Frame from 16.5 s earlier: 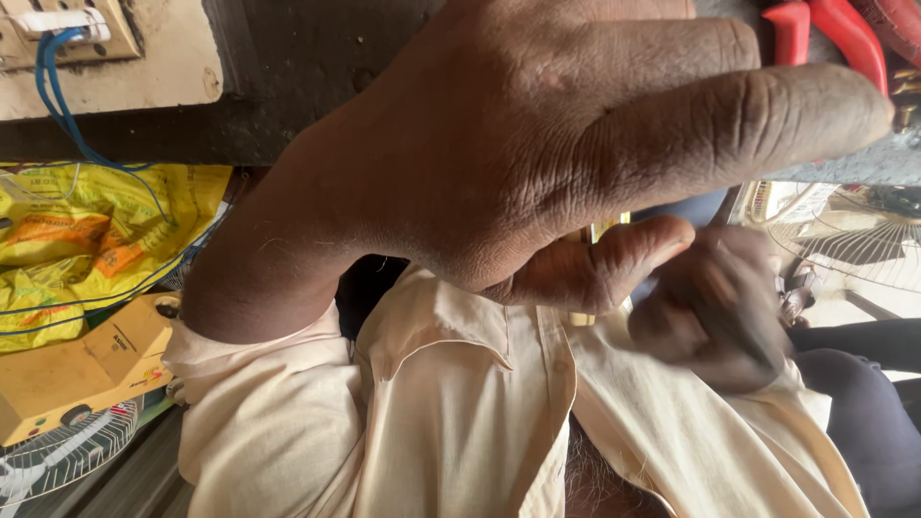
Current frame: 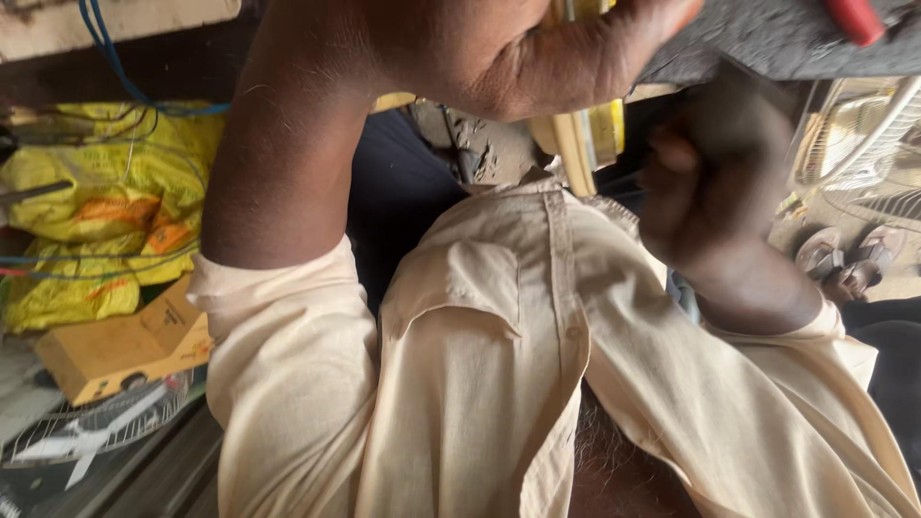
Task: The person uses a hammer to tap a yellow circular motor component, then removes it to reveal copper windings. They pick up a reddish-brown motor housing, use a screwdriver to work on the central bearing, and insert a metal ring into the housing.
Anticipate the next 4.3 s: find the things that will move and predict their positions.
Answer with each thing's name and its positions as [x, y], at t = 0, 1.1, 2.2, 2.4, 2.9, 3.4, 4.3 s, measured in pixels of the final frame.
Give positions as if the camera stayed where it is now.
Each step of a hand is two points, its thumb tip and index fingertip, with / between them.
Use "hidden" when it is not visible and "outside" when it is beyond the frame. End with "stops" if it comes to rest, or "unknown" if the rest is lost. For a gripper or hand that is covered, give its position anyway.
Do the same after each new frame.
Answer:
yellow motor stator with copper windings: [587, 101] [588, 73] [575, 84] [563, 83] [606, 47] outside outside
dark metal tapping rod: [748, 122] [824, 233] [719, 184] [711, 137] [824, 119] outside outside
left hand: [601, 21]/[622, 23] [595, 49]/[615, 37] [583, 55]/[610, 48] [589, 48]/[615, 45] [629, 8]/outside outside outside
right hand: [668, 129]/[710, 89] [695, 157]/[672, 166] [664, 168]/[662, 170] [644, 137]/[641, 135] [731, 128]/[756, 90] outside outside

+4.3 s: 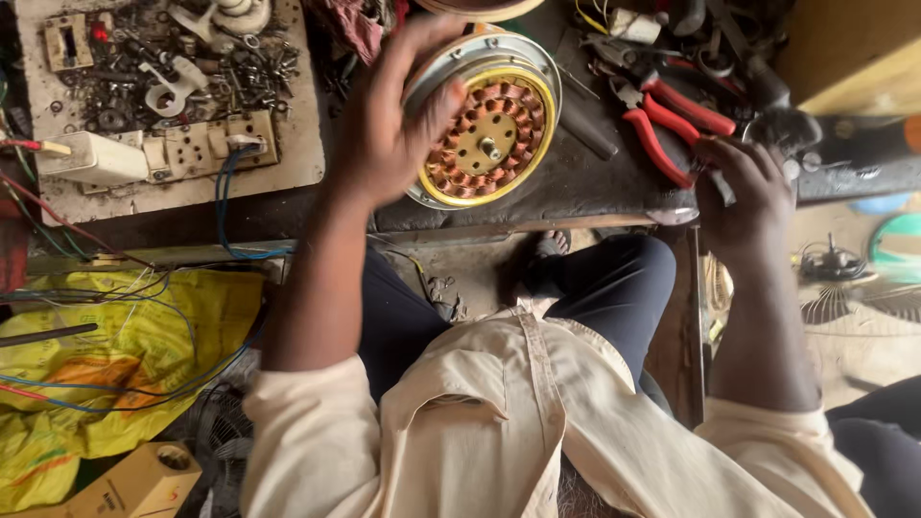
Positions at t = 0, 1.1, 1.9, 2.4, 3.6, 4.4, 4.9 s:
yellow motor stator with copper windings: [482, 127] [468, 157] [461, 129] [475, 103] [469, 114] [471, 125] [459, 121]
small metal coil spring: hidden [553, 185] [554, 165] [554, 179] [493, 143] [482, 150] [471, 144]
left hand: [455, 90]/[451, 34] [419, 182]/[414, 126] [417, 165]/[405, 121] [435, 162]/[417, 120] [431, 166]/[420, 128] [431, 175]/[416, 132] [415, 167]/[406, 120]
right hand: [687, 174]/[694, 143] [567, 195]/[568, 178] [578, 170]/[563, 170] [573, 185]/[563, 184] [500, 162]/[502, 140] [511, 165]/[549, 113] [528, 14]/outside

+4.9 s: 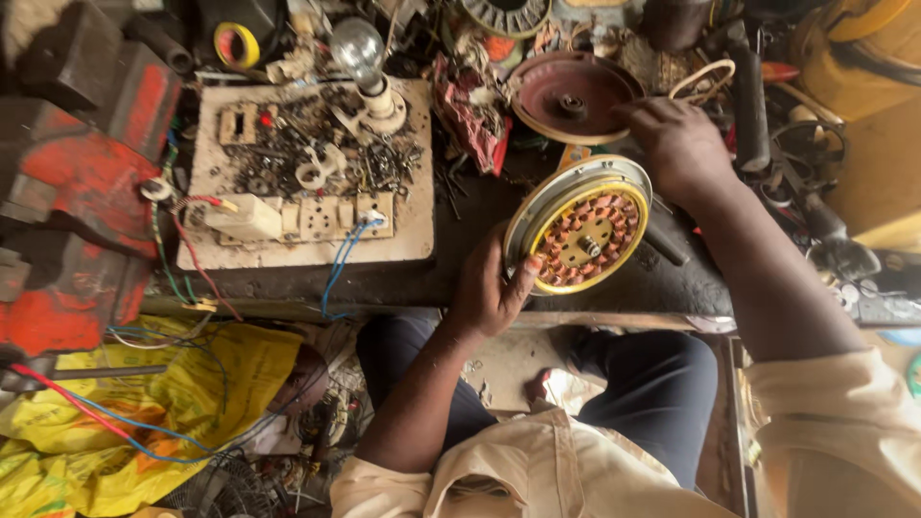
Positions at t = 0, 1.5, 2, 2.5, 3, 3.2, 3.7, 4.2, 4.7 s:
yellow motor stator with copper windings: [580, 227] [614, 57] [609, 66] [615, 81] stops
small metal coil spring: [590, 248] [618, 59] [611, 69] stops
reddish-brown round motor housing: [574, 98] [748, 312] [673, 278] [684, 267] [677, 272] [662, 272] [674, 269] [681, 264] [681, 253]
dirty red rag: [468, 108] [468, 108] [468, 108] [468, 108] [468, 108] [468, 108] [468, 108] [476, 97] [485, 100]
left hand: [534, 259]/[526, 219] [532, 61]/[547, 62] [538, 65]/[539, 62] [531, 145]/[527, 165] [539, 145]/[539, 155] [539, 148]/[543, 149] [407, 101]/[404, 87] [463, 127]/[468, 104] [451, 105]/[450, 130]
right hand: [624, 147]/[619, 111] [717, 330]/[726, 334] [677, 302]/[684, 300] [688, 284]/[691, 280] [680, 284]/[689, 280] [679, 283]/[681, 281] [687, 287]/[682, 277] [683, 280]/[685, 275] [682, 275]/[688, 270]

